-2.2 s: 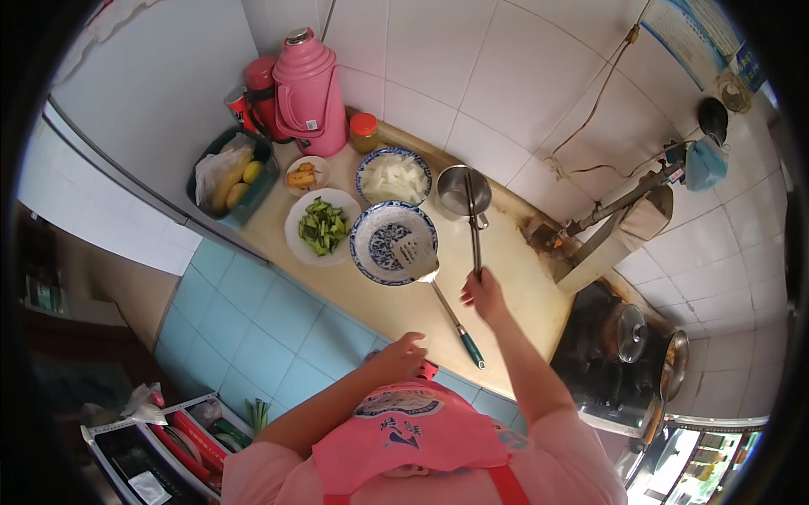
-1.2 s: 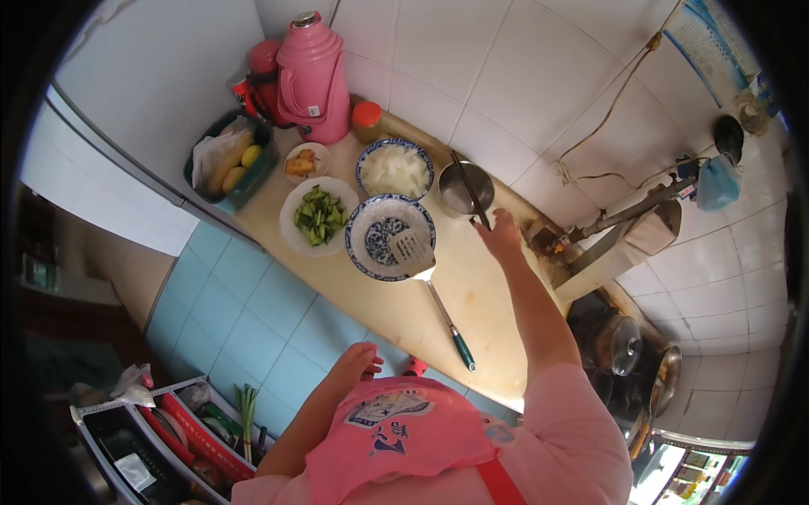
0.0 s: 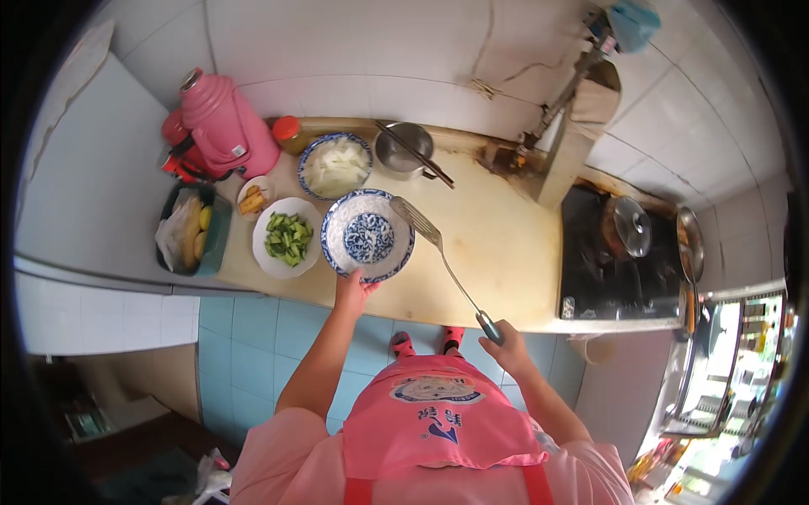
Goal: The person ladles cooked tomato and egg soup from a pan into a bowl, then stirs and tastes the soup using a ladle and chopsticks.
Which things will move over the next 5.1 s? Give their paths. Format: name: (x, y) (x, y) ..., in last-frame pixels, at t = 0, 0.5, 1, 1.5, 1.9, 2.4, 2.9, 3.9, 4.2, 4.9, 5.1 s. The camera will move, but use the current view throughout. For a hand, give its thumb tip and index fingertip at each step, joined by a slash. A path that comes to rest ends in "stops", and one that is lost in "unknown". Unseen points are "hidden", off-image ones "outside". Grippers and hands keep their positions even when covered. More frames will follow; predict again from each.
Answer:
slotted metal spatula with teal handle: (450, 271) (538, 343) (623, 361) (689, 404) (692, 407) (697, 409) (704, 401) (709, 364) (711, 348) (707, 333) (707, 333)
blue and white patterned bowl: (368, 236) (511, 298) (533, 296) (534, 280) stops
left hand: (361, 265)/(358, 254) (489, 322)/(484, 306) (524, 321)/(521, 315) (516, 325)/(513, 330) (641, 382)/(637, 382) (724, 354)/(726, 347) (728, 338)/(732, 331) stops
right hand: (481, 339)/(492, 336) (549, 408)/(554, 405) (626, 425)/(625, 418) (672, 439)/(670, 437) (683, 436)/(680, 435) (698, 431)/(696, 430) (710, 420)/(707, 418) (721, 379)/(717, 379) (723, 356)/(720, 357) (713, 362)/(707, 358) (707, 377)/(701, 374)

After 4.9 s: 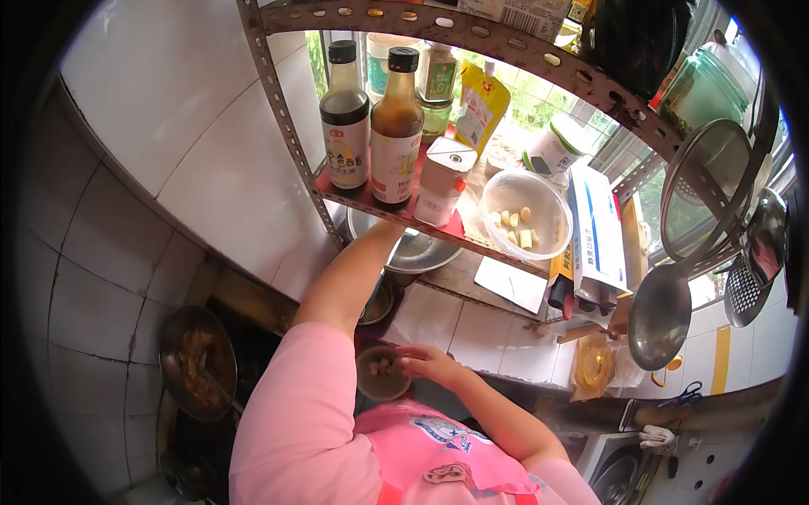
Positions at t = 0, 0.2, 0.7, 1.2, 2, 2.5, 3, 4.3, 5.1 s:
steel soup ladle: (220, 390) (220, 390) (220, 390) (220, 390) (220, 390) (220, 390) (220, 390) (220, 390) (217, 363)
left hand: (422, 203)/(417, 182) (424, 204)/(418, 182) (444, 277)/(430, 255) (390, 479)/(384, 471) outside outside outside outside (242, 443)/(253, 435)
right hand: (403, 360)/(398, 350) (437, 369)/(432, 361) (466, 406)/(458, 397) (474, 459)/(467, 454) outside outside outside (300, 485)/(291, 468) (222, 410)/(214, 407)

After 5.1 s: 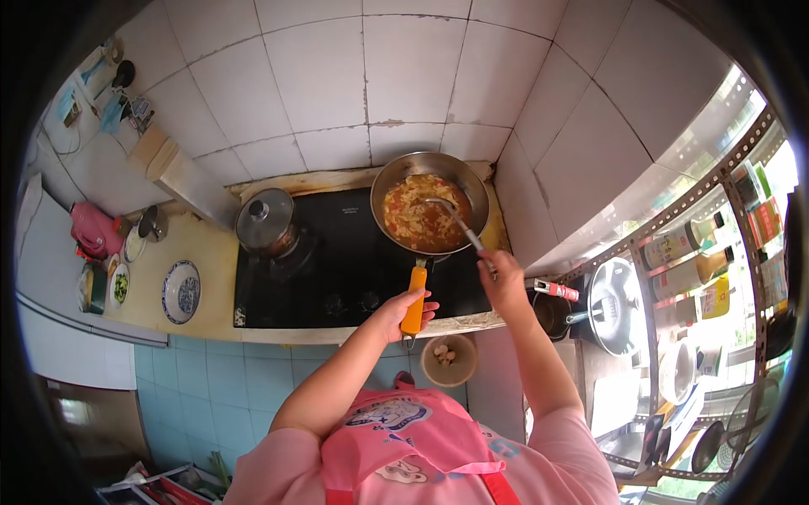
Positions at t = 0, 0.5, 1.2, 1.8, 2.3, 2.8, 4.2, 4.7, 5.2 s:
steel soup ladle: (463, 227) (490, 197) (478, 214) (480, 198) (468, 207) (474, 208) (472, 212) (465, 224) (465, 224)
left hand: (420, 288)/(429, 294) (426, 289)/(425, 296) (410, 284)/(420, 292) (412, 283)/(427, 293) (412, 285)/(426, 295) (413, 287)/(426, 297) (321, 331)/(343, 333) (223, 347)/(235, 346) (182, 314)/(192, 313)
right hand: (483, 262)/(485, 253) (522, 225)/(524, 218) (512, 217)/(511, 220) (518, 226)/(519, 221) (500, 228)/(501, 224) (516, 222)/(516, 223) (509, 221)/(509, 226) (527, 243)/(523, 242) (507, 357)/(504, 348)

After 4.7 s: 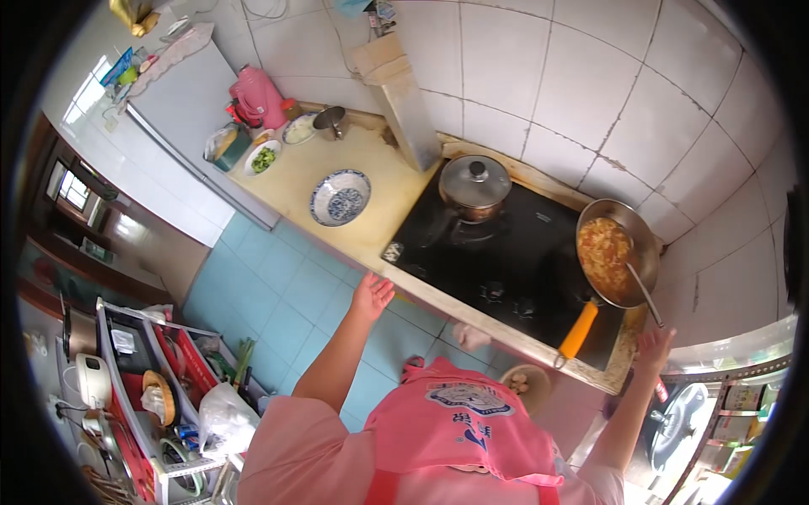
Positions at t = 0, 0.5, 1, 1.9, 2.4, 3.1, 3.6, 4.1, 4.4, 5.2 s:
blue and white patterned bowl: (340, 198) (340, 198) (337, 206) (471, 351) (543, 329) (548, 279) (548, 280) (554, 271) (579, 252) (624, 250)
steel soup ladle: (638, 283) (638, 283) (638, 283) (638, 283) (638, 283) (642, 280) (641, 287) (646, 295) (659, 290) (674, 286)
left hand: (370, 271)/(378, 276) (335, 217)/(342, 222) (331, 227)/(335, 224) (420, 343)/(435, 336) (502, 344)/(522, 320) (513, 291)/(527, 272) (515, 292)/(530, 273) (525, 275)/(534, 266) (555, 248)/(566, 252) (606, 242)/(613, 252)
right hand: (674, 331)/(667, 329) (614, 415)/(611, 408) (505, 410)/(503, 408) (494, 386)/(496, 363) (638, 350)/(646, 346) (662, 308)/(662, 304) (669, 310)/(665, 309) (680, 319)/(674, 318) (695, 320)/(690, 318) (722, 321)/(713, 316)

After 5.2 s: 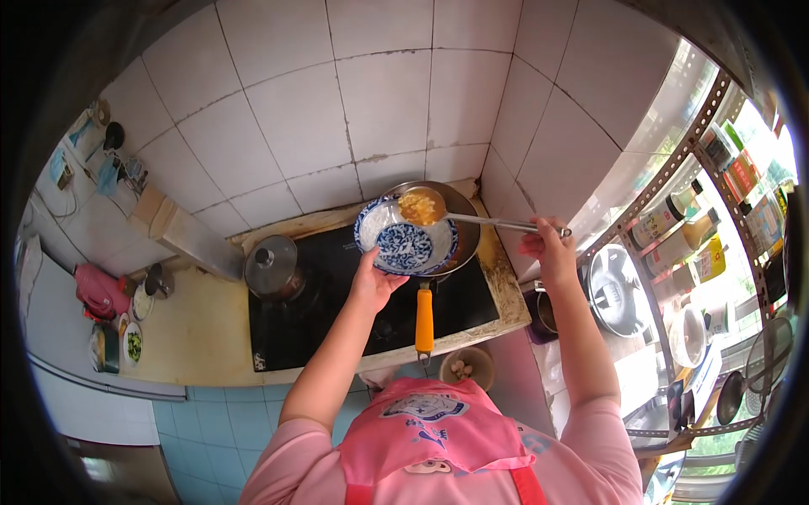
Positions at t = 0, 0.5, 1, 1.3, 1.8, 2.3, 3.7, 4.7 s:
blue and white patterned bowl: (406, 235) (398, 240) (389, 245) (390, 245) (390, 249) (372, 251) (344, 257) (349, 255)
steel soup ladle: (482, 221) (459, 242) (449, 266) (433, 279) (466, 258) (494, 241) (456, 254) (474, 247)
left hand: (377, 248)/(395, 246) (366, 256)/(386, 251) (359, 264)/(378, 258) (359, 263)/(378, 258) (355, 266)/(377, 261) (339, 270)/(358, 262) (309, 281)/(329, 270) (314, 279)/(334, 268)
right hand: (543, 220)/(532, 221) (501, 286)/(499, 272) (499, 300)/(496, 290) (476, 319)/(475, 305) unknown

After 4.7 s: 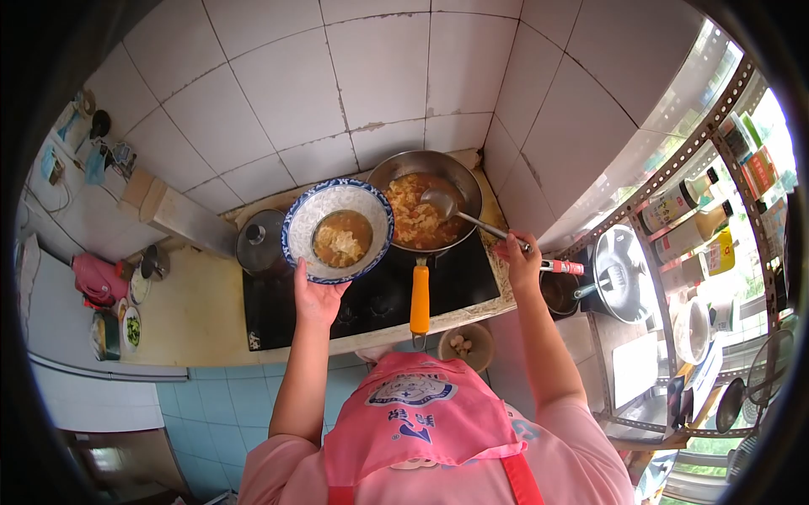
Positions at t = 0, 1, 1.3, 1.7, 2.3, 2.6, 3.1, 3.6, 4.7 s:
steel soup ladle: (475, 222) (454, 227) (455, 219) (465, 209) (452, 199) (442, 198) (466, 220) (472, 207) (463, 219)
right hand: (510, 236)/(508, 233) (494, 235)/(491, 235) (494, 226)/(492, 226) (498, 232)/(498, 226) (479, 215)/(480, 210) (467, 217)/(469, 211) (503, 223)/(501, 225) (502, 225)/(504, 222) (498, 227)/(498, 229)

